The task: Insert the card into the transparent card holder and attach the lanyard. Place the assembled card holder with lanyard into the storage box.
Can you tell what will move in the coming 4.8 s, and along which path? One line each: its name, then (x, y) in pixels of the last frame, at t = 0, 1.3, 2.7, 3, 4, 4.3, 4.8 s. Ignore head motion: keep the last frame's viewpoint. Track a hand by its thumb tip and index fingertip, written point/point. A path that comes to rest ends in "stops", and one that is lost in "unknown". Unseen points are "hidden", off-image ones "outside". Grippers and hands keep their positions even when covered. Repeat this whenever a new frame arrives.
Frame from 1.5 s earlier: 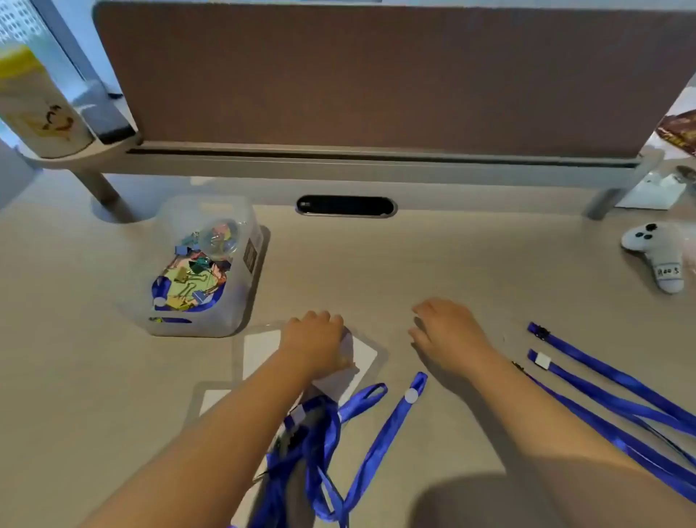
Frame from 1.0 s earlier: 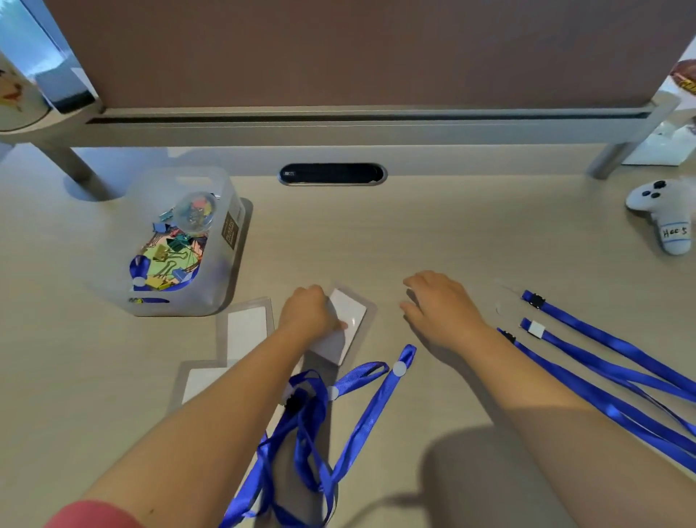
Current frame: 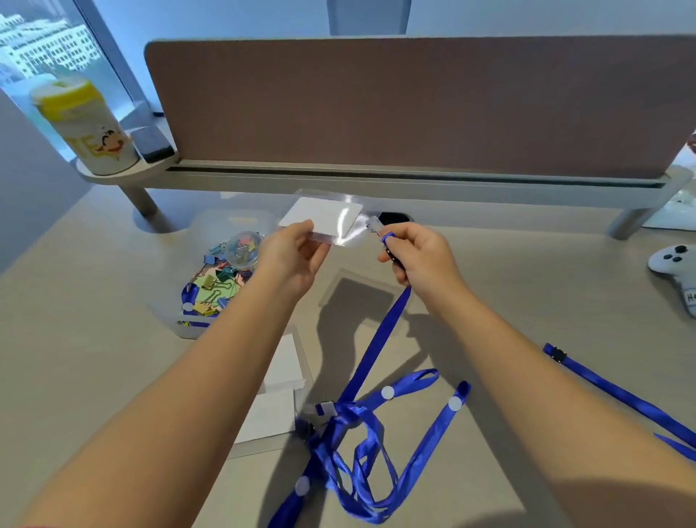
clear card holder with white card: (323, 217) (344, 278) (308, 155) (289, 115) (311, 289) (298, 286) (269, 298)
blue lanyard with black buckle: (368, 359) (366, 363) (327, 277) (367, 261) (373, 327) (367, 325) (358, 328)
left hand: (315, 222)/(318, 221) (362, 226)/(341, 215) (296, 147)/(302, 145) (288, 120)/(275, 132) (302, 276)/(300, 279) (288, 272)/(286, 275) (258, 278)/(257, 279)
right hand: (386, 237)/(373, 233) (351, 218)/(343, 231) (332, 92)/(317, 112) (339, 86)/(340, 96) (368, 339)/(385, 331) (377, 324)/(386, 330) (373, 335)/(378, 331)

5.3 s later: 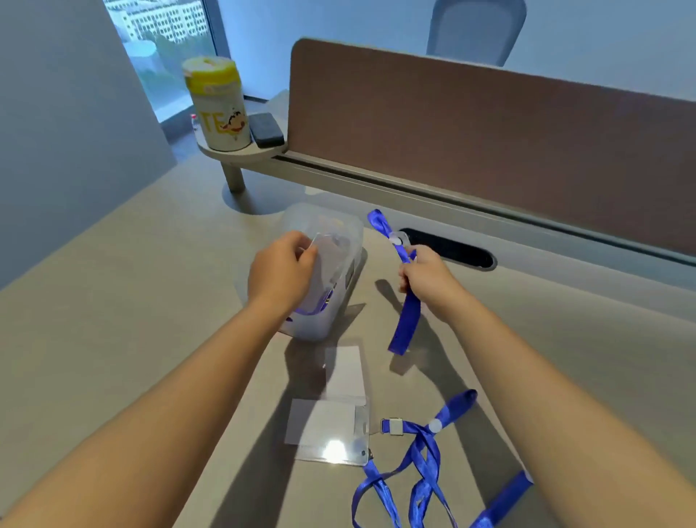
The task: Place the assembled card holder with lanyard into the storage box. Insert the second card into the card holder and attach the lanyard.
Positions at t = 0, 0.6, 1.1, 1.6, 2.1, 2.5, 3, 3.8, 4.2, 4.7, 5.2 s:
clear card holder with white card: (320, 270) (212, 250) (321, 247) (548, 379) (531, 382) (502, 380) (457, 390) (447, 332) (407, 319) (430, 382) (430, 372)
blue lanyard with black buckle: (408, 278) (308, 300) (301, 295) stops
blue lanyard with black buckle: (629, 494) (629, 494) (629, 494) (629, 494) outside outside outside outside outside (502, 527) (504, 527)
left hand: (311, 239)/(308, 243) (188, 225)/(194, 233) (309, 236)/(313, 229) (538, 369)/(542, 358) (515, 371)/(517, 364) (491, 366)/(496, 363) (457, 376)/(475, 352) (435, 331)/(455, 299) (402, 353)/(438, 339) (430, 356)/(432, 333) (444, 345)/(437, 330)
right hand: (408, 272)/(394, 260) (305, 282)/(297, 255) (391, 285)/(385, 276) (619, 462)/(609, 455) (584, 442)/(585, 442) (561, 393)/(553, 398) (497, 400)/(497, 432) (475, 345)/(456, 348) (458, 358)/(452, 375) (436, 353)/(423, 350) (442, 355)/(431, 350)

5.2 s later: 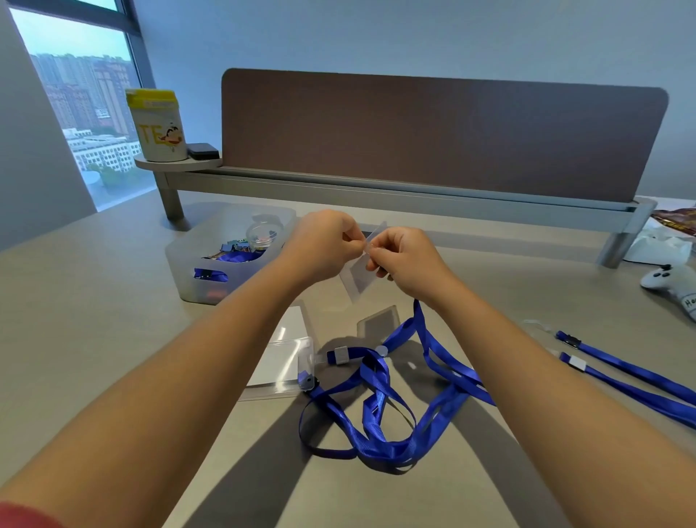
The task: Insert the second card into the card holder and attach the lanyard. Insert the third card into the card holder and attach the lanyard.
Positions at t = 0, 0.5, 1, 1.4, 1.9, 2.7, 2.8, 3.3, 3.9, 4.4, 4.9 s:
clear card holder with white card: (361, 270) (392, 255) (370, 215) (323, 176) (370, 184) (427, 174) (455, 161) (410, 194) (351, 247) (343, 264) (343, 264)
clear card holder with white card: (290, 323) (290, 323) (290, 323) (290, 323) (290, 323) (290, 323) (290, 323) (290, 323) (290, 323) (290, 323) (306, 329)
blue lanyard with black buckle: (448, 368) (465, 357) (478, 355) (508, 342) (407, 258) (563, 266) (591, 247) (543, 201) (496, 262) (499, 279) (499, 279)
left hand: (365, 232)/(361, 234) (381, 222)/(379, 236) (367, 223)/(382, 234) (336, 194)/(336, 191) (386, 202)/(385, 203) (443, 187)/(437, 194) (471, 174)/(460, 182) (412, 215)/(414, 215) (361, 256)/(353, 264) (324, 300)/(317, 280) (315, 341)/(287, 310)
right hand: (365, 241)/(358, 249) (385, 227)/(376, 239) (402, 225)/(394, 238) (424, 254)/(422, 247) (387, 286)/(368, 282) (553, 184)/(547, 182) (589, 162)/(586, 158) (515, 205)/(508, 202) (455, 272)/(448, 273) (421, 295)/(420, 302) (387, 305)/(385, 301)

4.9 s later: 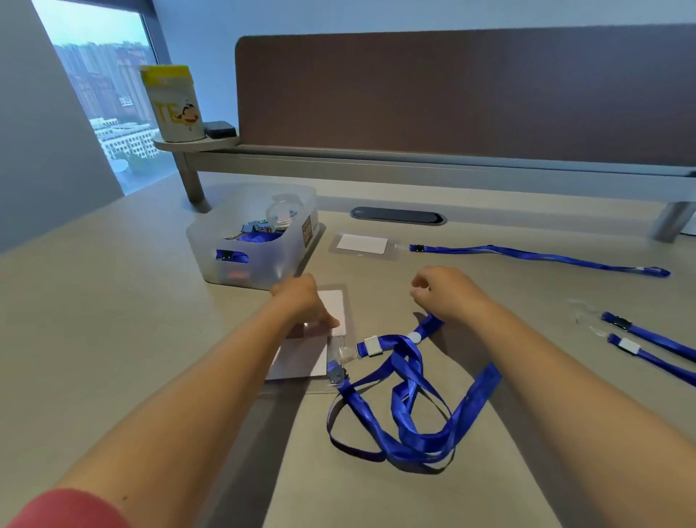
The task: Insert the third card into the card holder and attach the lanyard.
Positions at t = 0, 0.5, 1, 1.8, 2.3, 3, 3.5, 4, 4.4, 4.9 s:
clear card holder with white card: (329, 310) (361, 273) (368, 163) (330, 216) (332, 251) (345, 270) (348, 272) (310, 205) (244, 106) (185, 162)
blue lanyard with white buckle: (407, 361) (407, 361) (381, 313) (454, 300) (441, 296) (441, 306) (410, 309) (390, 308) (357, 288) (322, 314)
clear card holder with blue lanyard attached: (298, 359) (298, 359) (295, 347) (378, 337) stops
left hand: (339, 322)/(309, 291) (350, 266)/(347, 262) (351, 169)/(352, 165) (312, 208)/(303, 208) (354, 203)/(349, 197) (345, 202)/(345, 201) (337, 194)/(348, 207) (330, 188)/(333, 179) (231, 125)/(223, 119) (169, 172)/(172, 169)
right hand: (414, 285)/(411, 280) (429, 283)/(428, 277) (384, 246)/(375, 244) (376, 198)/(383, 203) (369, 199)/(363, 220) (354, 211)/(348, 217) (349, 195)/(345, 200) (337, 159)/(329, 170) (280, 95)/(279, 128) (242, 183)/(245, 192)

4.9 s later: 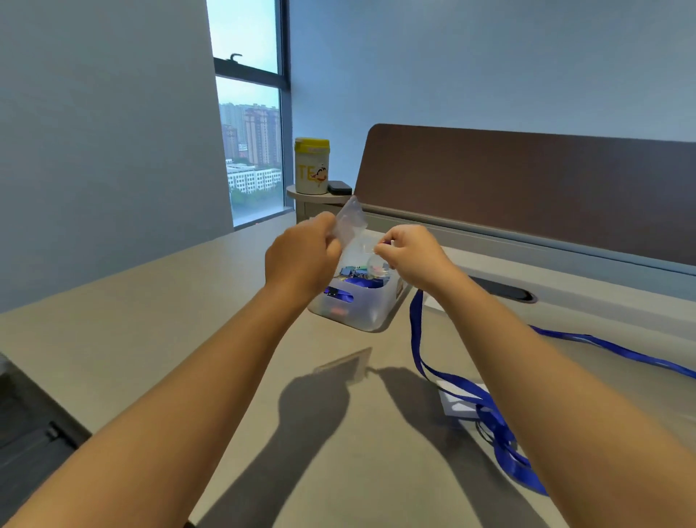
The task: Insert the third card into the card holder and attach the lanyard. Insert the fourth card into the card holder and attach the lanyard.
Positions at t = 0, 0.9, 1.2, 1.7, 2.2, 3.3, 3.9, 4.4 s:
clear card holder with white card: (348, 223) (386, 319) (381, 308) (332, 258) (305, 243) (589, 349) (622, 382) (612, 380)
blue lanyard with white buckle: (426, 365) (437, 423) (441, 401) (391, 263) (363, 275) (364, 281) stops
left hand: (332, 228)/(330, 225) (381, 316)/(379, 314) (374, 308)/(371, 305) (325, 251)/(323, 246) (296, 231)/(295, 231) (575, 338)/(578, 332) (619, 359)/(618, 356) (599, 338)/(616, 344)
right hand: (377, 242)/(373, 249) (416, 425)/(428, 394) (418, 376)/(426, 372) (414, 235)/(407, 237) (368, 268)/(370, 249) outside outside (686, 370)/(658, 369)

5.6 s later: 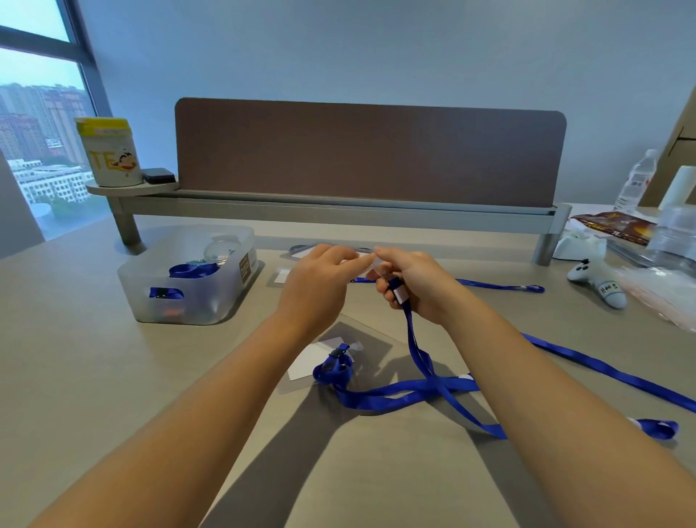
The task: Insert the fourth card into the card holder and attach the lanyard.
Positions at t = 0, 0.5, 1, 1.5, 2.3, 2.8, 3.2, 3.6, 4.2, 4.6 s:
clear card holder with white card: (337, 257) (343, 264) (352, 292) (361, 272) (339, 210) (332, 207) (409, 212) (421, 207) (301, 284) (295, 298)
blue lanyard with white buckle: (437, 383) (431, 384) (442, 374) (439, 363) (425, 343) (433, 351) (597, 244) (600, 183) (462, 293) (452, 297)
left hand: (340, 290)/(361, 269) (360, 259)/(364, 261) (355, 256)/(352, 258) (357, 246)/(352, 255) (357, 220)/(357, 218) (353, 207)/(355, 213) (426, 217)/(432, 221) (439, 214)/(441, 217) (316, 289)/(318, 295) (309, 295)/(302, 307)
right hand: (371, 245)/(364, 277) (362, 263)/(351, 277) (354, 265)/(348, 276) (359, 254)/(348, 265) (402, 279)/(378, 282) (395, 258)/(419, 235) (542, 208)/(532, 203) (558, 178)/(545, 170) (402, 289)/(397, 296) (392, 297)/(390, 308)

